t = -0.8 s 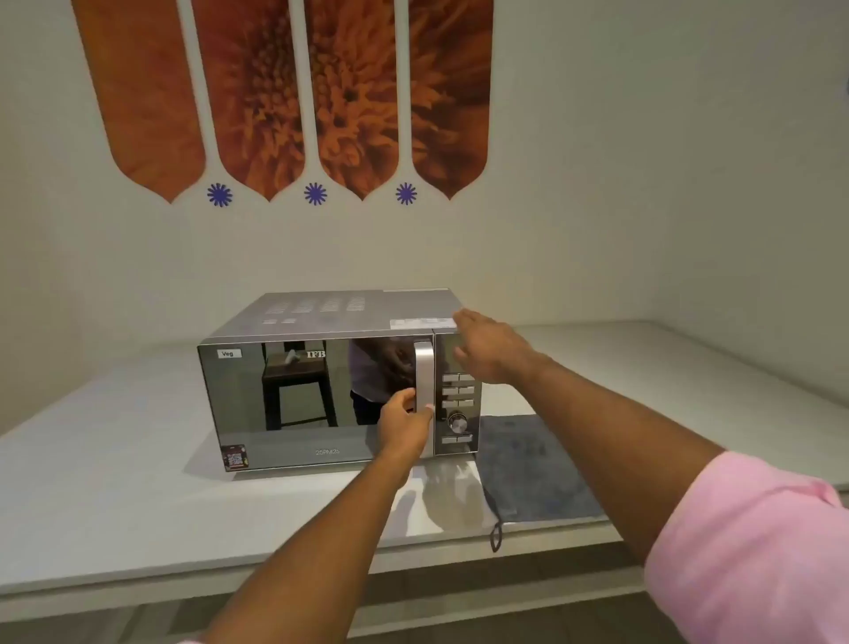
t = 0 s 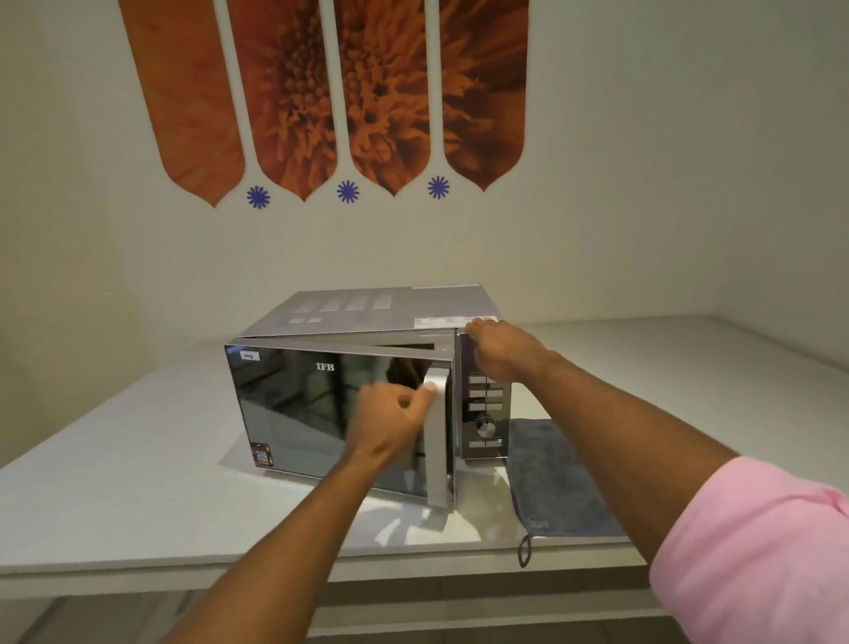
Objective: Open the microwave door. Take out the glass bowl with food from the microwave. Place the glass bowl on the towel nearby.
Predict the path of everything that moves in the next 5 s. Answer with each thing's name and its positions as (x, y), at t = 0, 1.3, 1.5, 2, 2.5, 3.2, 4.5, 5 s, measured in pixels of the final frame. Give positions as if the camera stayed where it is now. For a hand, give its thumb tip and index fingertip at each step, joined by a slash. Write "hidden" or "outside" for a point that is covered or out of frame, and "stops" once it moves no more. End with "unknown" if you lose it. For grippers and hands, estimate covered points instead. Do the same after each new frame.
microwave door: (338, 420) (156, 519) (132, 519) stops
glass bowl with orange food: hidden (366, 390) (366, 390) (366, 390) (362, 389) (363, 397) (589, 455) (600, 456)
left hand: (428, 380)/(412, 425) (270, 369)/(201, 361) (295, 376)/(252, 380) (324, 392)/(333, 397) (339, 372)/(345, 377) (334, 379)/(352, 382) (555, 431)/(572, 443) (567, 431)/(594, 452)
right hand: (483, 344)/(475, 339) (458, 358)/(470, 331) (422, 393)/(431, 350) (393, 380)/(392, 391) (383, 364)/(376, 371) (396, 382)/(384, 386) (625, 462)/(630, 453) (632, 468)/(630, 464)

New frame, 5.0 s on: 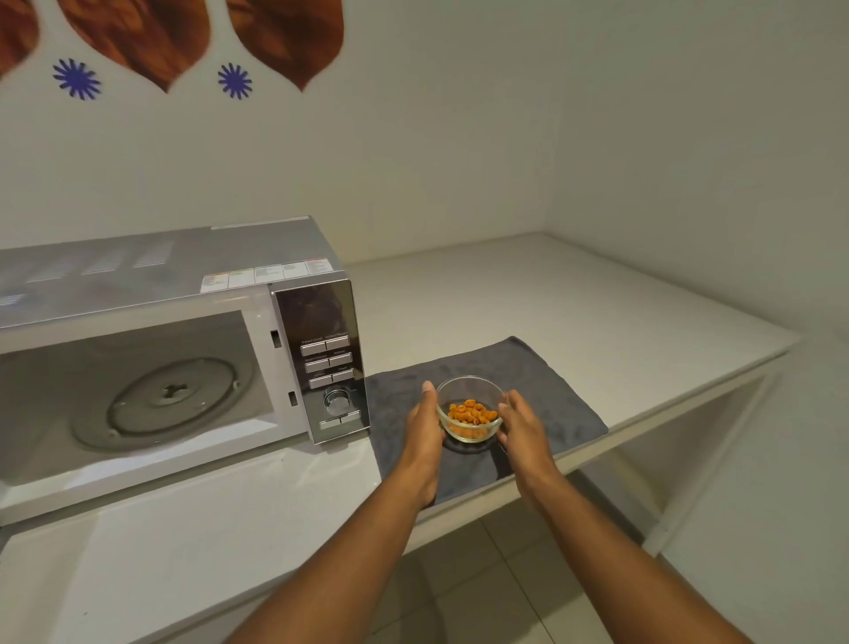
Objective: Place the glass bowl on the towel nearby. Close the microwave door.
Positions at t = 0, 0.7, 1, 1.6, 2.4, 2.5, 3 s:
microwave door: outside outside outside outside (125, 470) (130, 454) (149, 411)
glass bowl with orange food: (470, 412) (470, 509) stops
left hand: (431, 385)/(461, 399) (310, 332)/(297, 308) (66, 324)/(14, 288) outside outside outside (32, 353)/(34, 339)
right hand: (499, 407)/(497, 403) (376, 319)/(411, 264) (268, 310)/(292, 252) (262, 333)/(286, 289) (279, 289)/(280, 306) (267, 292)/(277, 309) (269, 306)/(280, 300)

